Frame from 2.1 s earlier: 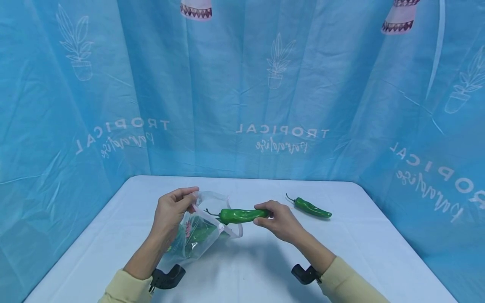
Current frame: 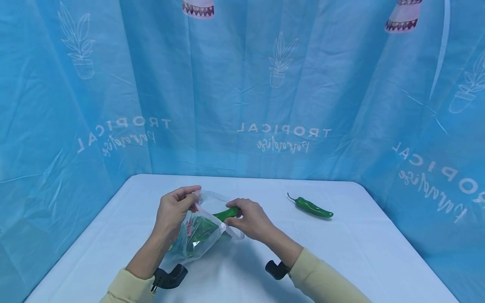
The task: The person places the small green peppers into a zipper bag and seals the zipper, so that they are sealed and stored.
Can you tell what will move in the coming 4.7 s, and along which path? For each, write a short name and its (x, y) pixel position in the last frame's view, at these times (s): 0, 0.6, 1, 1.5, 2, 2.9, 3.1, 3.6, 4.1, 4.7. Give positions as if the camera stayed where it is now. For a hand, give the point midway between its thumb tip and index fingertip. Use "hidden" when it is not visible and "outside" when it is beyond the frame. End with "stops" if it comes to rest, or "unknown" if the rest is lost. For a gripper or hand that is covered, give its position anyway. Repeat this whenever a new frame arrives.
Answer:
small green pepper: (218, 219) (210, 223) stops
right hand: (220, 213) (226, 211) (243, 208) (269, 206) (288, 205) (304, 203) (307, 203) (312, 206) (315, 210) (316, 211)

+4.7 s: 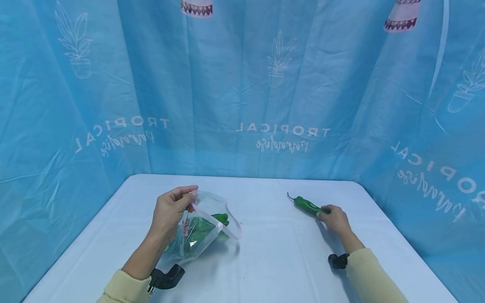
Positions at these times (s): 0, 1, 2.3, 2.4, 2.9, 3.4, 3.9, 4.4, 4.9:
small green pepper: (312, 208) (300, 207) (277, 209) (275, 209) (270, 213) (257, 217) (244, 217) (235, 219) (228, 220)
right hand: (315, 211) (301, 207) (281, 210) (280, 210) (276, 214) (262, 216) (250, 216) (241, 217) (233, 216)

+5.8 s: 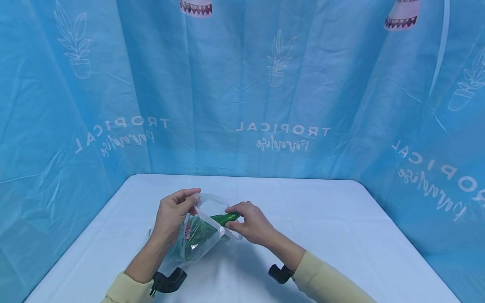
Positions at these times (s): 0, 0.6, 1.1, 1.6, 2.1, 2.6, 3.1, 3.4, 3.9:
clear plastic zipper bag: (194, 232) (193, 232) (194, 233) (194, 235) (190, 238) (188, 242) (186, 246) stops
small green pepper: (217, 222) (212, 223) (208, 226) (208, 227) hidden hidden hidden hidden hidden
left hand: (194, 193) (192, 193) (193, 193) (195, 194) (202, 199) (209, 207) (217, 215) (222, 220) (226, 227)
right hand: (220, 217) (215, 215) (227, 215) (240, 218) (248, 220) (254, 224) (254, 228) (255, 230) (257, 235)

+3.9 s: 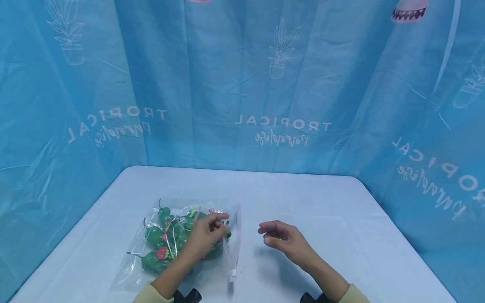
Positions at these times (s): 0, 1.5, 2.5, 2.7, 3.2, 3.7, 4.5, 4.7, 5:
left hand: (224, 222) (220, 246) (224, 292) (225, 295) (226, 294) (225, 284) stops
right hand: (255, 231) (252, 243) (236, 269) (233, 274) (229, 277) (227, 276) (224, 276) stops

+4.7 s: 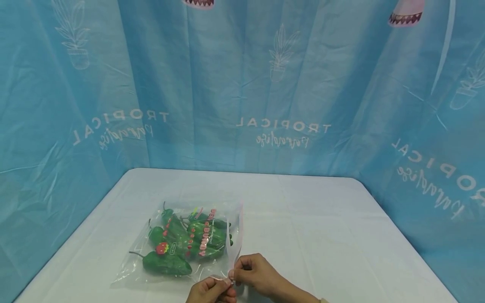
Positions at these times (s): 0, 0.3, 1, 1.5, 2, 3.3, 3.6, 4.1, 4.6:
right hand: (227, 274) (227, 272) (227, 258) (225, 253) (227, 254) (228, 238) (230, 228) (228, 218) (228, 207)

